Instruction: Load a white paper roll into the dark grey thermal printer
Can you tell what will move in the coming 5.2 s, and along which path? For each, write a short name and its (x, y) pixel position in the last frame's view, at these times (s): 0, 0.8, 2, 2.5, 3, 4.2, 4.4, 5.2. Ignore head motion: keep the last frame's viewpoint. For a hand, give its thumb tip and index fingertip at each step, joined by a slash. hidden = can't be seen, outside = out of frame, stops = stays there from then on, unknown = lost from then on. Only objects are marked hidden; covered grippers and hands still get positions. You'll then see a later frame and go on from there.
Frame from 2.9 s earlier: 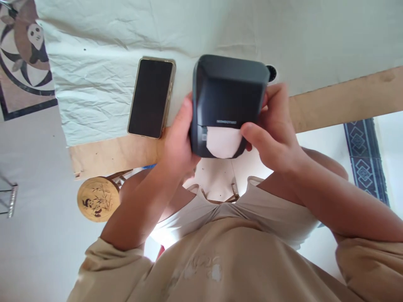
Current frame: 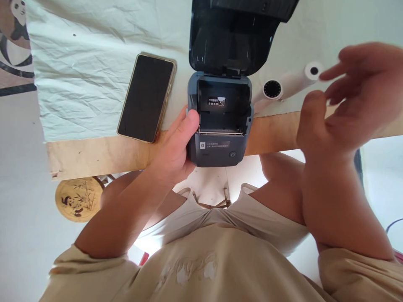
white paper roll with wide core: (268, 94) (268, 96) (270, 113) (278, 111) (265, 105) (220, 124) (220, 124) (224, 153)
left hand: (186, 100)/(218, 108) (182, 105)/(217, 111) (186, 102)/(215, 103) (185, 104)/(215, 108) (206, 116)/(217, 114) (217, 140)/(206, 113) (215, 138)/(205, 110) (217, 140)/(209, 114)
right hand: (302, 99)/(316, 58) (264, 108)/(261, 99) (268, 117)/(274, 84) (278, 106)/(270, 87) (251, 118)/(276, 67) (233, 143)/(237, 127) (235, 143)/(241, 114) (264, 122)/(255, 79)

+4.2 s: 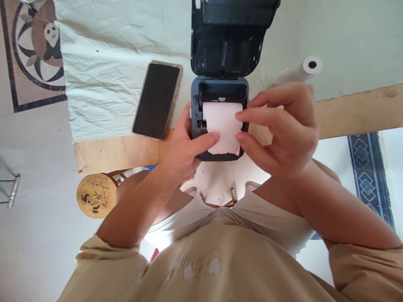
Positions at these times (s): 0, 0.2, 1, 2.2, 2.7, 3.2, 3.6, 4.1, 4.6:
dark grey thermal printer: (219, 113) (219, 114) (224, 114) (229, 120) (225, 119) (232, 121) (234, 125) (230, 118) (230, 120)
white paper roll with wide core: (222, 117) (223, 118) (234, 144) (227, 153) (216, 154) (236, 122) (240, 128) hidden hidden
left hand: (220, 133)/(209, 109) (218, 131)/(208, 107) (220, 133)/(212, 110) (190, 93)/(223, 104) (190, 99)/(217, 108) (222, 113)/(229, 112) (224, 119)/(235, 114) (211, 109)/(226, 118) (215, 111)/(225, 118)
right hand: (234, 135)/(236, 118) (237, 135)/(240, 106) (261, 113)/(253, 75) (237, 142)/(250, 76) (234, 148)/(245, 74) (272, 113)/(253, 97) (243, 132)/(245, 115) unknown

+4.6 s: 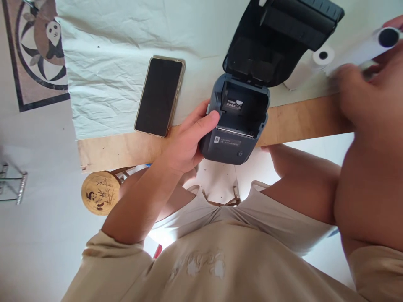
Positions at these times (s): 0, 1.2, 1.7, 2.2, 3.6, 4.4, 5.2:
dark grey thermal printer: (236, 115) (228, 110) (231, 112) (231, 112) (238, 111) (230, 119) (234, 119)
white paper roll with narrow core: (310, 68) hidden (254, 95) (240, 105) (240, 123) (227, 154) (231, 155)
left hand: (220, 106)/(230, 114) (205, 103)/(220, 104) (216, 103)/(224, 102) (218, 103)/(226, 106) (230, 144)/(222, 93) (198, 99)/(219, 100) (185, 93)/(225, 101)

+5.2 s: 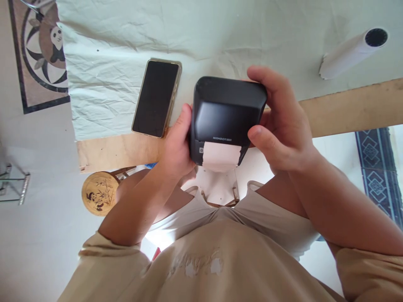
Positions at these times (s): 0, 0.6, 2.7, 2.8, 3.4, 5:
dark grey thermal printer: (227, 119) (227, 120) (220, 115) (221, 116) stops
white paper roll with narrow core: (221, 155) (222, 154) (301, 82) (306, 84) (312, 68) (288, 67)
white paper roll with wide core: (353, 54) (353, 54) (353, 54) (353, 54) (353, 54) (277, 113)
left hand: (178, 94)/(219, 102) (188, 100)/(213, 112) (193, 93)/(224, 103) (194, 93)/(225, 103) (189, 93)/(223, 106) (202, 96)/(224, 103)
right hand: (248, 135)/(245, 73) (233, 147)/(244, 68) (282, 89)/(282, 88) (276, 96)/(287, 92) (302, 91)/(307, 42) (245, 120)/(256, 70)

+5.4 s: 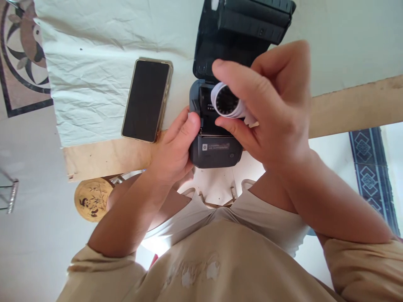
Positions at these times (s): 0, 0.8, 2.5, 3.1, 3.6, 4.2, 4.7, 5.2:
white paper roll with wide core: (232, 102) (218, 113) (209, 166) (214, 162) stops
right hand: (221, 111)/(209, 68) (243, 108)/(230, 99) (232, 151)/(231, 74) (230, 148)/(231, 83) (227, 148)/(234, 80) (227, 146)/(232, 85) stops

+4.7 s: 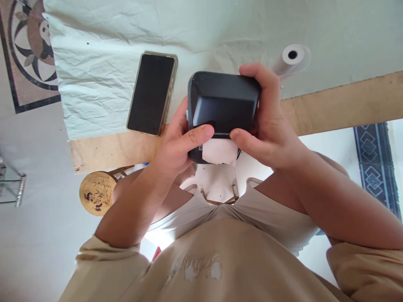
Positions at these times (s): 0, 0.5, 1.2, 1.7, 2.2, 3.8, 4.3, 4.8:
dark grey thermal printer: (222, 115) (222, 114) (222, 115) (229, 114) (230, 118) (228, 116) stops
white paper roll with wide core: (220, 151) (220, 151) (215, 149) (234, 107) (235, 116) (342, 50) stops
left hand: (208, 119)/(215, 106) (207, 117)/(214, 107) (176, 94)/(206, 98) (205, 108)/(219, 101) (212, 111)/(227, 104) (207, 102)/(222, 101) (197, 102)/(216, 102) (210, 102)/(220, 103)
right hand: (229, 136)/(238, 74) (230, 135)/(237, 74) (227, 146)/(239, 64) (277, 94)/(291, 70) (244, 116)/(240, 111) (319, 71)/(363, 0) (273, 79)/outside unknown

